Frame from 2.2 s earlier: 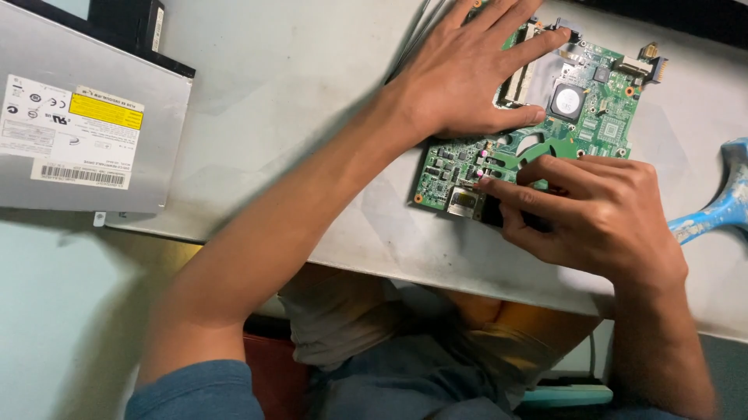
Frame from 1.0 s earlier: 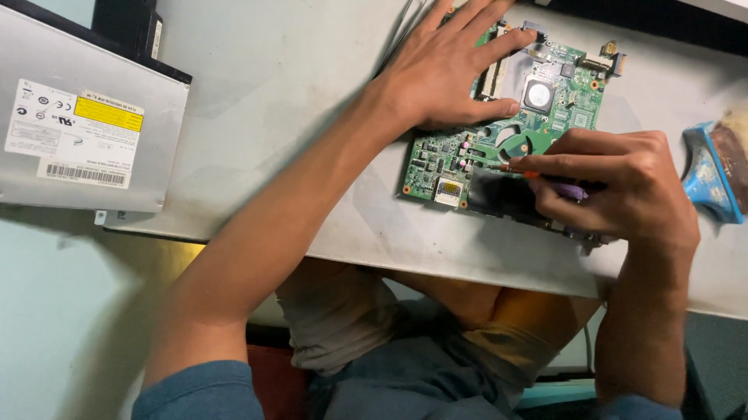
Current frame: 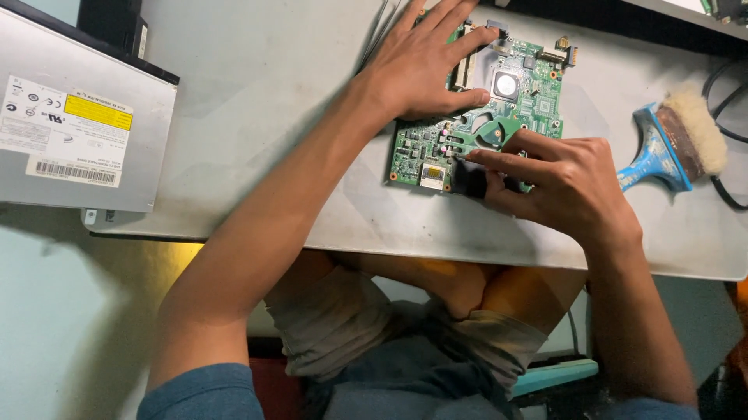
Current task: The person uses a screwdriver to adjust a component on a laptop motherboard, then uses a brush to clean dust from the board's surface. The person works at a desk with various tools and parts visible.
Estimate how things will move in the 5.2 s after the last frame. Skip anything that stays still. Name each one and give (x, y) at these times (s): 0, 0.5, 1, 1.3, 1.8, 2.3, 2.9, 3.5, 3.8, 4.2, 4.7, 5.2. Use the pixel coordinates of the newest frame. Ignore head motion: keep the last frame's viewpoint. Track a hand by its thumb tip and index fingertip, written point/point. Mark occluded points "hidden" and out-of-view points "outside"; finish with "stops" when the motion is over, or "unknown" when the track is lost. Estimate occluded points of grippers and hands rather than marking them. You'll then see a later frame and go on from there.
orange and black screwdriver: (517, 177) (520, 181) (505, 187) (512, 190) (527, 177) (519, 180) (516, 174) (512, 190) (516, 190) (513, 199) (508, 200) (506, 198)
right hand: (494, 162)/(469, 154) (500, 164)/(473, 158) (483, 182)/(468, 161) (487, 180)/(471, 163) (502, 158)/(479, 158) (496, 171)/(473, 162) (480, 173)/(465, 161) (485, 182)/(470, 164) (492, 188)/(476, 167) (485, 200)/(473, 178) (481, 199)/(466, 170) (481, 197)/(471, 167)

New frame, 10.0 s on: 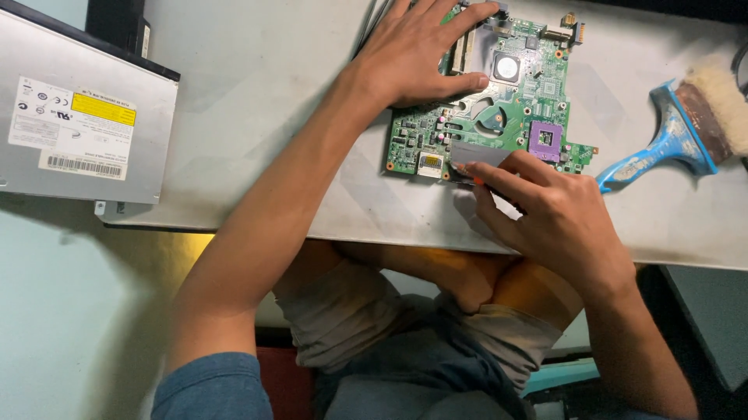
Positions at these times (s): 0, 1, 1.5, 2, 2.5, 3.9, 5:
green laptop motherboard: (485, 96) (477, 109) (624, 53) outside (543, 122) (483, 117) outside
orange and black screwdriver: (500, 192) (651, 131) (663, 136) (644, 139) (666, 132) (637, 132) (644, 136)
left hand: (485, 82)/(497, 5) (436, 216)/(479, 136) (480, 78)/(514, 64) outside (478, 167)/(500, 160) (438, 203)/(440, 183) outside
right hand: (480, 184)/(465, 167) (643, 123)/(642, 103) (657, 123)/(656, 100) (637, 133)/(635, 115) (663, 126)/(662, 103) (629, 124)/(628, 104) (642, 119)/(634, 107)

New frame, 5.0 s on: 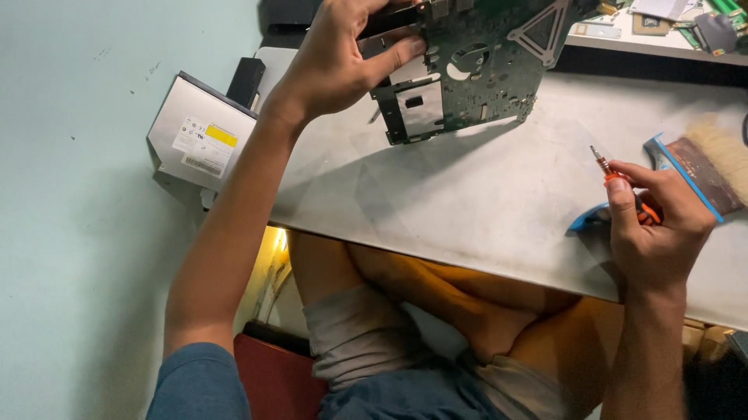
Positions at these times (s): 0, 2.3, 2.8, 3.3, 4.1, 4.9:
green laptop motherboard: (473, 58) (438, 151) (438, 128) (473, 146) stops
orange and black screwdriver: (626, 191) (612, 110) (600, 40) (607, 89) (597, 113) (588, 117)
left hand: (426, 45)/(430, 5) (457, 111)/(440, 98) (469, 88)/(448, 73) (484, 95)/(449, 94) (477, 93)/(451, 92) (463, 86)/(454, 91)
right hand: (621, 176)/(615, 167) (605, 107)/(596, 88) (587, 42)/(583, 29) (592, 81)/(584, 71) (582, 106)/(574, 96) (575, 111)/(567, 102)

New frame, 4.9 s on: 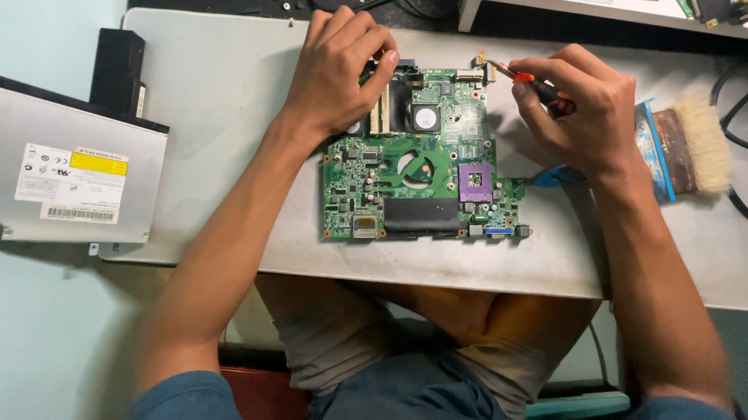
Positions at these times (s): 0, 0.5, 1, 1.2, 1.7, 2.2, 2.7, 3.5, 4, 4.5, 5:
orange and black screwdriver: (535, 86) (535, 85) (528, 82) (546, 81) (565, 87) (516, 97) (525, 91) (527, 84) (529, 82) (521, 95) (526, 92)
black curved tweezers: hidden hidden hidden hidden hidden hidden (351, 55) hidden hidden (336, 55) (336, 55)
left hand: (396, 52)/(385, 57) (403, 60)/(393, 60) (425, 52)/(412, 51) (417, 41)/(441, 16) (463, 60)/(439, 55) (421, 22)/(415, 31) (378, 37)/(379, 20) (369, 21)/(378, 11) (434, 64)/(425, 45) (427, 80)/(437, 76) (435, 94)/(456, 81)
right hand: (522, 80)/(513, 69) (520, 81)/(513, 68) (523, 87)/(509, 59) (540, 81)/(526, 58) (555, 86)/(548, 60) (504, 99)/(501, 73) (509, 93)/(510, 69) (509, 86)/(513, 66) (512, 83)/(515, 63) (515, 96)/(502, 76) (520, 91)/(514, 78)

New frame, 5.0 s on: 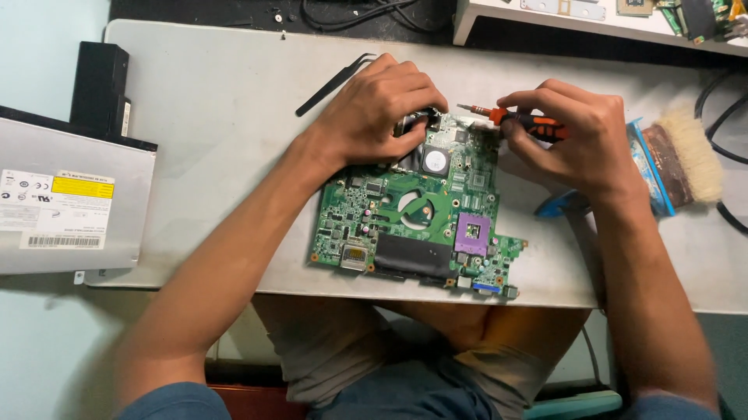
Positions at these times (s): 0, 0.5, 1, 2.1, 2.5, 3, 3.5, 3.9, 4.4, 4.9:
green laptop motherboard: (414, 194) (409, 202) (412, 200) (425, 179) (423, 180) (423, 180) (423, 180) (423, 180) (412, 188) (432, 206)
orange and black screwdriver: (515, 120) (519, 114) (498, 130) (528, 114) (526, 122) (557, 96) (557, 120) (548, 139) stops
blue-handled paintbrush: (645, 170) (645, 170) (645, 170) (645, 170) (645, 170) (645, 170) (645, 170) (645, 170) (689, 219) (666, 217)
black curved tweezers: (332, 85) (332, 85) (332, 85) (332, 85) (335, 81) (339, 76) (342, 72) (337, 73) (315, 105) (315, 105)
left hand: (424, 121)/(445, 109) (402, 60)/(403, 64) (439, 114)/(418, 96) (428, 137)/(442, 122) (431, 104)/(422, 89) (424, 59)/(396, 65) (358, 29)/(346, 33) (360, 45)/(348, 43) (435, 149)/(439, 96) (454, 150)/(437, 74)
right hand: (509, 119)/(503, 107) (521, 107)/(512, 100) (504, 124)/(494, 113) (505, 119)/(510, 100) (503, 128)/(508, 111) (532, 89)/(539, 80) (532, 123)/(531, 98) (641, 172)/(649, 142) (678, 236)/(697, 202) (632, 203)/(696, 175)

